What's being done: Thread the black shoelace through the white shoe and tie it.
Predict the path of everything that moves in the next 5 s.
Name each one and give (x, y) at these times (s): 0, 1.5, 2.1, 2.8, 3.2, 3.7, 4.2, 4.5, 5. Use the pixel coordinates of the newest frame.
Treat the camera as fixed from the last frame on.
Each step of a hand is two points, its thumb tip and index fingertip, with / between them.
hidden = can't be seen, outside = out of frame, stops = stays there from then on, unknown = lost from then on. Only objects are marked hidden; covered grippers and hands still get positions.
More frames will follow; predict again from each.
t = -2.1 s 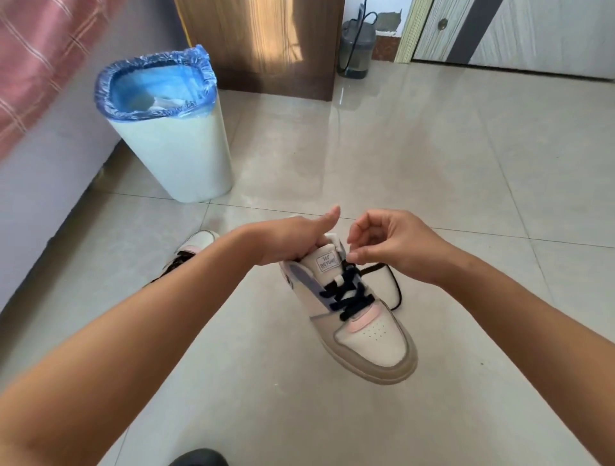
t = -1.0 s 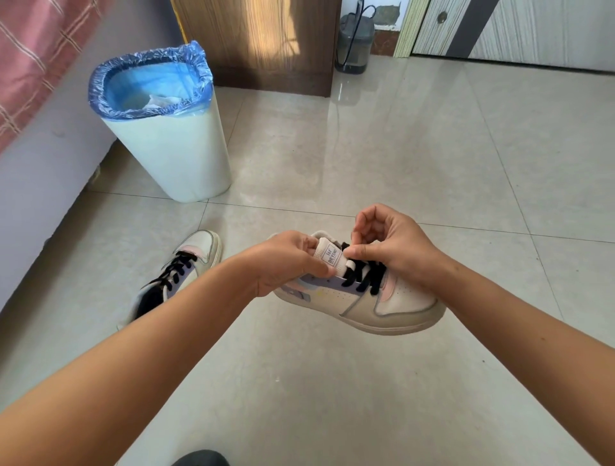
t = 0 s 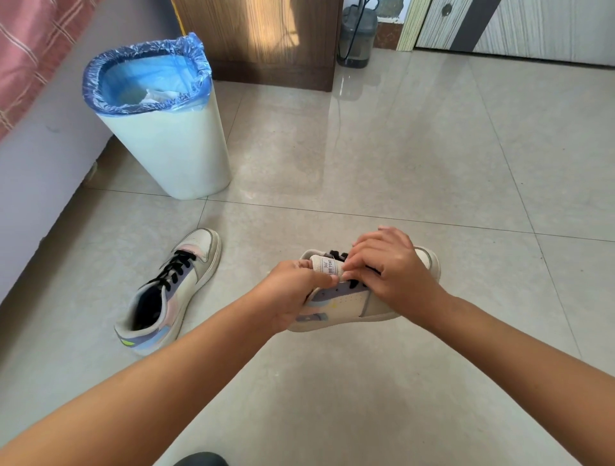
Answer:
white sneaker: (354, 293) (330, 276) (332, 267) (301, 281) (282, 276) (278, 258) (327, 252) (323, 252) (306, 289)
black shoelace: (344, 269) (336, 296) (338, 293) (326, 281) (350, 273) (342, 275) (330, 241) (329, 242) (312, 272)
left hand: (336, 285)/(337, 273) (325, 306)/(317, 283) (315, 281)/(318, 272) (285, 273)/(295, 271) (268, 267)/(278, 263) (264, 253)/(273, 249) (314, 258)/(325, 252) (314, 259)/(321, 253) (307, 294)/(313, 283)
right hand: (346, 267)/(350, 267) (339, 307)/(342, 306) (336, 307)/(345, 311) (399, 307)/(392, 295) (526, 294)/(518, 288) (490, 307)/(487, 311) (339, 254)/(355, 241) (340, 257)/(357, 247) (321, 292)/(331, 284)

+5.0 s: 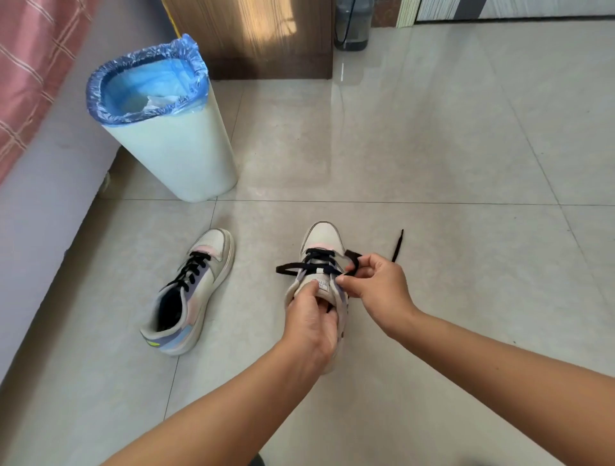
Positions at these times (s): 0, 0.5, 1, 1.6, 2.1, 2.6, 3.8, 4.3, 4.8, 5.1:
white sneaker: (320, 282) (316, 328) (318, 329) (333, 312) (338, 311) (333, 309) (339, 314) (343, 310) (351, 306) (354, 310)
black shoelace: (325, 264) (327, 293) (328, 295) (335, 288) (339, 293) (337, 289) (356, 289) (351, 291) (346, 294) (345, 294)
left hand: (321, 287)/(327, 276) (318, 317)/(319, 323) (321, 317)/(323, 319) (323, 323)/(321, 332) (245, 365)/(237, 374) (217, 381)/(208, 387) (336, 304)/(334, 306) (333, 314)/(332, 317) (196, 374)/(192, 380) (241, 383)/(227, 382)
right hand: (335, 284)/(345, 275) (327, 314)/(343, 301) (325, 311)/(340, 298) (350, 316)/(363, 309) (357, 293)/(362, 309) (412, 261)/(418, 278) (413, 275)/(416, 281) (351, 317)/(368, 316) (362, 313)/(376, 298) (367, 313)/(364, 293)

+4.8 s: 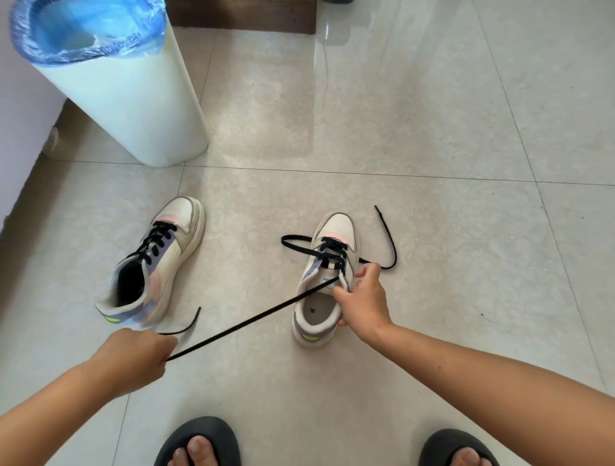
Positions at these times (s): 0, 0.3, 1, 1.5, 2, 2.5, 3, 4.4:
white sneaker: (326, 279) (329, 282) (345, 277) (374, 265) (377, 259) (357, 266) (358, 265) (343, 254)
black shoelace: (322, 266) (321, 267) (341, 268) (328, 249) (324, 240) (327, 253) (335, 249) (337, 239)
left hand: (162, 348)/(156, 355) (210, 356)/(196, 355) (328, 267)/(317, 281) (210, 195)/(210, 215) (76, 181)/(74, 170) (321, 236)/(319, 235) (338, 250)/(336, 243) (327, 257)/(329, 258)
right hand: (337, 286)/(352, 271) (343, 285)/(340, 265) (367, 283)/(362, 259) (395, 262)/(386, 249) (396, 258)/(391, 248) (369, 272)/(372, 268) (358, 259)/(356, 251) (381, 320)/(376, 313)

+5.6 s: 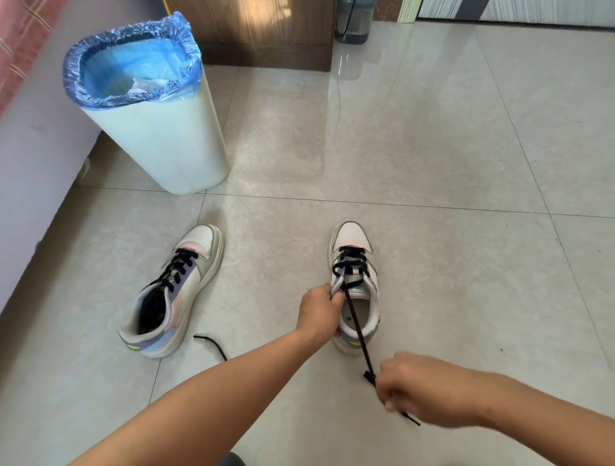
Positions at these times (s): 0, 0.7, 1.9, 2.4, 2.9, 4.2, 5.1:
white sneaker: (354, 285) (351, 279) (351, 292) (359, 303) stops
black shoelace: (350, 283) (347, 285) (354, 291) (359, 293) (363, 286) (352, 289) (348, 288)
left hand: (336, 293)/(340, 305) (342, 256)/(334, 269) (342, 303)/(328, 316) (323, 284)/(318, 300) (290, 233)/(281, 251) (309, 233)/(317, 241) (311, 257)/(318, 269)
right hand: (384, 408)/(381, 411) (354, 276)/(357, 276) (361, 281)/(375, 291) (375, 279)/(378, 289) (420, 279)/(437, 296) (312, 241)/(309, 241) (320, 227)/(311, 222)

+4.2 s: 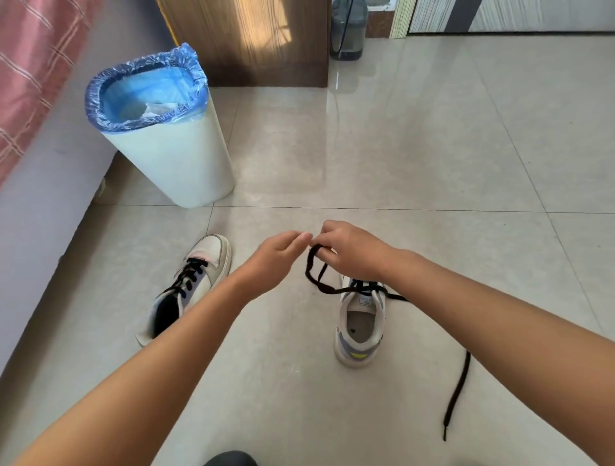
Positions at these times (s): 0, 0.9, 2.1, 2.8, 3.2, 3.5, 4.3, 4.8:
black shoelace: (354, 288) (350, 287) (352, 285) (360, 278) (358, 280) (368, 290) stops
left hand: (310, 236)/(318, 244) (314, 259)/(320, 270) (321, 292)/(322, 293) (346, 291)/(340, 291) (345, 314)/(336, 310) (339, 310)/(337, 318) (333, 276)/(332, 272) (330, 267)/(333, 261)
right hand: (314, 244)/(311, 245) (321, 231)/(312, 227) (360, 282)/(358, 284) (350, 291)/(351, 291) (359, 298)/(359, 295) (437, 459)/(426, 430) (367, 306)/(369, 305) (371, 310)/(376, 313)

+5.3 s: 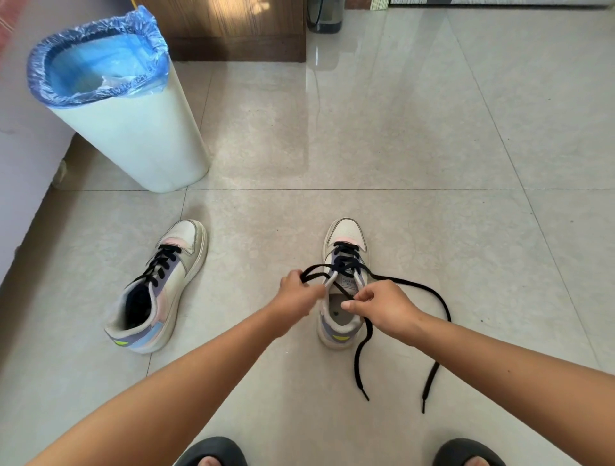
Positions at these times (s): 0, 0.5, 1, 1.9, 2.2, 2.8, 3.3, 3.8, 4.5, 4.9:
white sneaker: (343, 282) (342, 279) (340, 276) (338, 276) (331, 275) (312, 280) (308, 275) stops
black shoelace: (349, 269) (351, 276) (352, 277) (348, 279) (345, 271) (332, 264) (329, 274) (330, 281) (330, 275) (320, 276)
left hand: (321, 289)/(308, 279) (319, 297)/(324, 304) (324, 291)/(314, 279) (326, 268)/(323, 264) (321, 269)/(318, 267) (287, 272)/(284, 268) (292, 268)/(287, 266) (293, 256)/(291, 253) (308, 249)/(306, 252) (307, 269)/(304, 267)
right hand: (340, 302)/(353, 309) (379, 341)/(389, 360) (369, 376)/(381, 369) (342, 269)/(357, 271) (378, 277)/(382, 276) (472, 251)/(465, 245) (460, 283)/(451, 288) (432, 226)/(432, 225) (373, 260)/(375, 254) (334, 266)/(339, 253)

